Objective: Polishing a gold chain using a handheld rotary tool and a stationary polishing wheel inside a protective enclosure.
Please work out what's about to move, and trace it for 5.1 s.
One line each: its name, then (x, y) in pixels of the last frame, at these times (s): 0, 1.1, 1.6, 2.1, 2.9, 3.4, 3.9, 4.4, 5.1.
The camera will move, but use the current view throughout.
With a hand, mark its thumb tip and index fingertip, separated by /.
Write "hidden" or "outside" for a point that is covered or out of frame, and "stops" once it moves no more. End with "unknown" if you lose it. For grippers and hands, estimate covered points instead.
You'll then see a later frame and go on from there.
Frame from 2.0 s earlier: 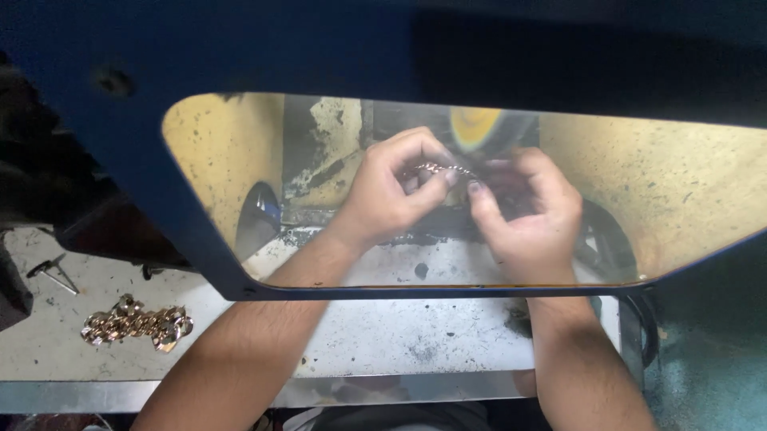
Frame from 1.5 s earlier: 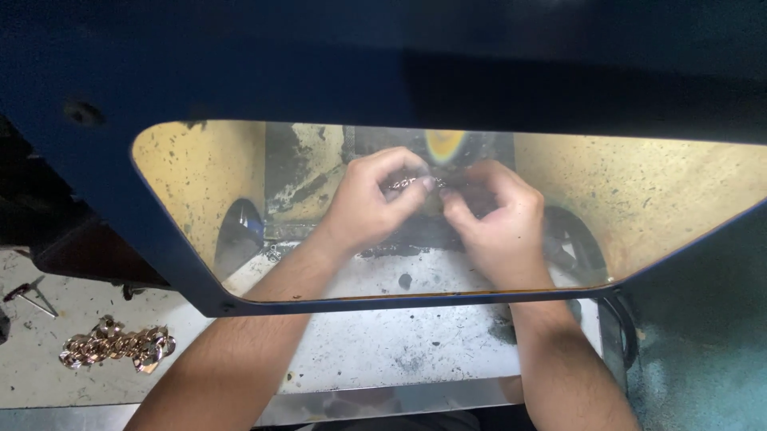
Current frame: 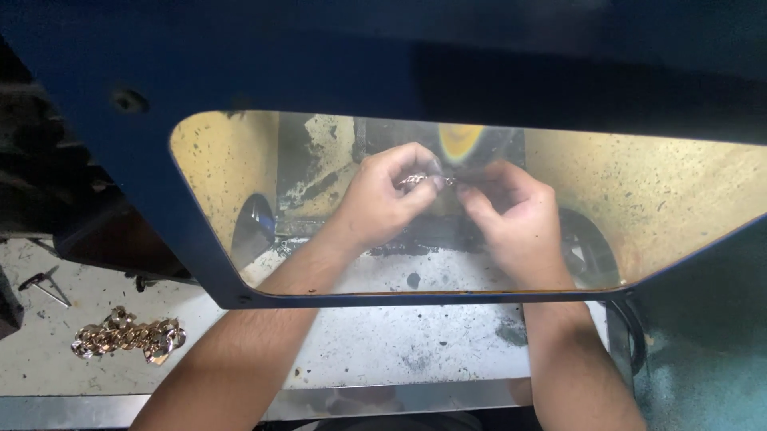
thin gold link chain: (431, 181) (446, 173) (445, 160) (452, 170) (447, 166) (444, 176) (454, 182) (440, 175) (449, 168)
left hand: (438, 178)/(442, 168) (441, 164)/(443, 152) (435, 144)/(436, 136) (443, 168)/(449, 154) (441, 158)/(447, 145) (434, 177)/(441, 169) (446, 186)/(451, 184) (446, 174)/(447, 170) (446, 167)/(446, 162)
right hand: (452, 185)/(458, 175) (468, 175)/(454, 191) (451, 168)/(462, 194) (464, 179)/(454, 193) (465, 168)/(448, 180) (457, 178)/(450, 190) (457, 182)/(474, 159) (433, 181)/(441, 174) (462, 168)/(460, 190)

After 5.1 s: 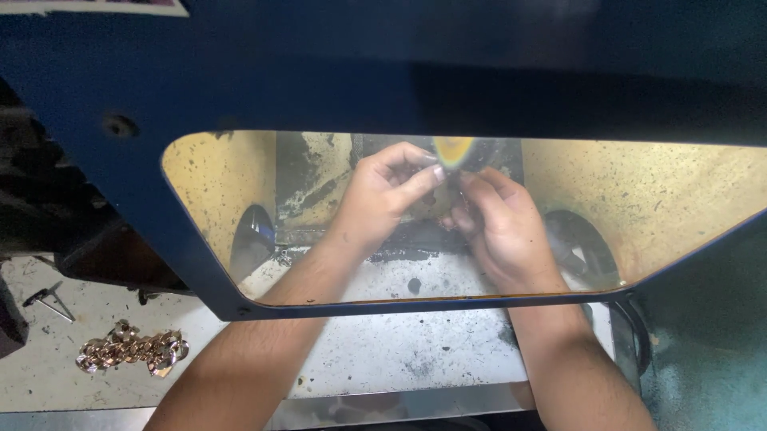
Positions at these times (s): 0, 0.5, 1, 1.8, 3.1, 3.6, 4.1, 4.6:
thin gold link chain: (447, 174) (439, 172) (438, 168) (449, 189) (464, 189) (464, 190) (457, 181) (446, 166)
left hand: (444, 173)/(444, 168) (433, 175)/(431, 167) (435, 166)/(433, 162) (439, 185)/(441, 160) (440, 195)/(448, 173) (444, 186)/(449, 168) (443, 172)/(447, 159) (439, 161)/(441, 145)
right hand: (460, 174)/(459, 195) (438, 177)/(440, 196) (448, 176)/(453, 196) (451, 192)/(454, 183) (452, 188)/(456, 183) (456, 187)/(472, 188) (450, 179)/(453, 181) (446, 179)/(446, 165)

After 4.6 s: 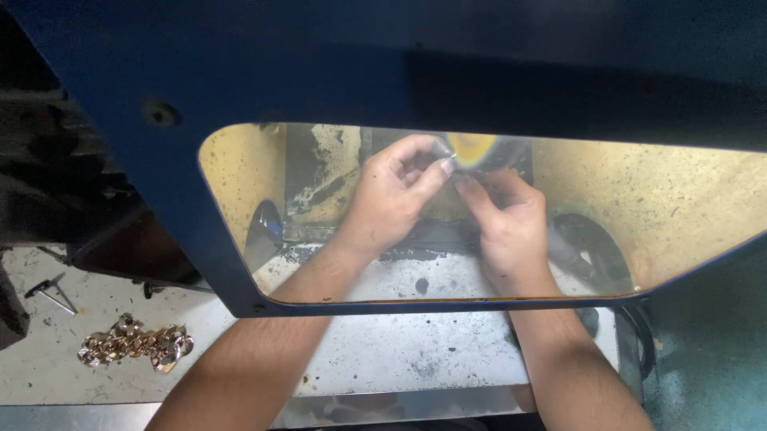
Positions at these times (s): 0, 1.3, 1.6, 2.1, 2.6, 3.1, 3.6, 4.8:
thin gold link chain: (458, 168) (461, 193) stops
left hand: (451, 162)/(453, 146) (447, 195)/(455, 181) (444, 195)/(453, 180) (443, 194)/(454, 180) (446, 197)/(455, 186) (444, 193)/(455, 184) (445, 193)/(454, 183) (447, 194)/(459, 189)
right hand: (457, 181)/(457, 166) (464, 191)/(461, 184) (463, 191)/(463, 185) (464, 193)/(462, 182) (460, 190)/(461, 180) (463, 194)/(462, 184) (460, 198)/(458, 188) (461, 193)/(462, 183)

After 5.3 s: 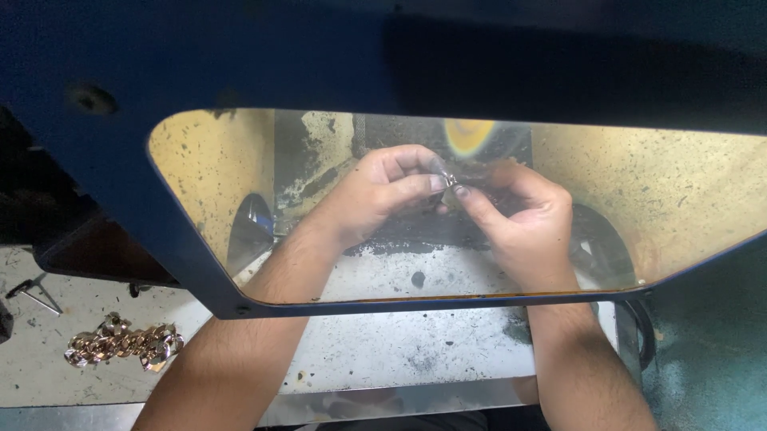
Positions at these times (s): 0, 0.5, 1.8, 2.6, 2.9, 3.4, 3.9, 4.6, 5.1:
left hand: (446, 182)/(456, 175) (444, 182)/(454, 176) (439, 184)/(456, 177) (442, 182)/(455, 177) (443, 186)/(455, 181) (450, 186)/(456, 170) (445, 182)/(454, 170) (441, 178)/(441, 169) (443, 179)/(441, 168)
right hand: (450, 183)/(465, 181) (455, 179)/(474, 181) (451, 184)/(463, 178) (453, 183)/(467, 177) (449, 180)/(469, 179) (467, 181)/(475, 175) (459, 179)/(472, 178) (444, 175)/(465, 180) (456, 178)/(465, 177)

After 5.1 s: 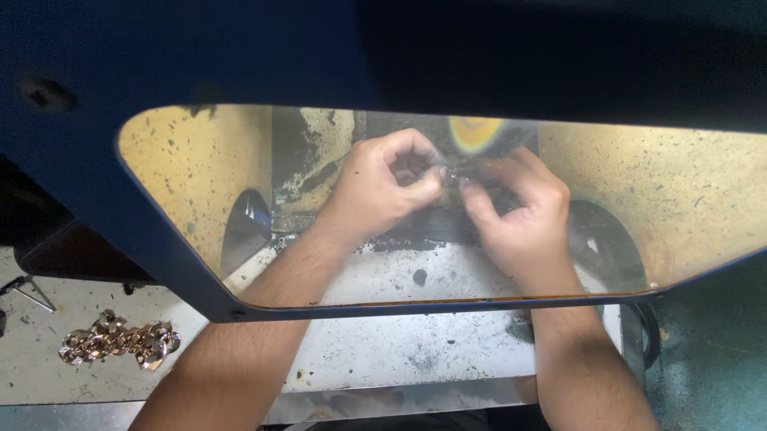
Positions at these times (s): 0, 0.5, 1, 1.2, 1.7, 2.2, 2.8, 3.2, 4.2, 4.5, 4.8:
left hand: (447, 175)/(444, 163) (452, 183)/(450, 171) (451, 187)/(452, 174) (452, 180)/(452, 167) (450, 183)/(452, 173) (451, 182)/(452, 169) (444, 176)/(449, 149) (449, 170)/(455, 169) (446, 173)/(452, 168) (458, 202)/(458, 163) (445, 185)/(450, 165)
right hand: (460, 173)/(469, 172) (467, 183)/(474, 177) (468, 186)/(473, 180) (465, 183)/(470, 176) (467, 180)/(470, 177) (464, 178)/(461, 176) (439, 186)/(460, 169) (446, 181)/(462, 164) (452, 182)/(462, 169) (466, 173)/(470, 168) (469, 179)/(476, 171)

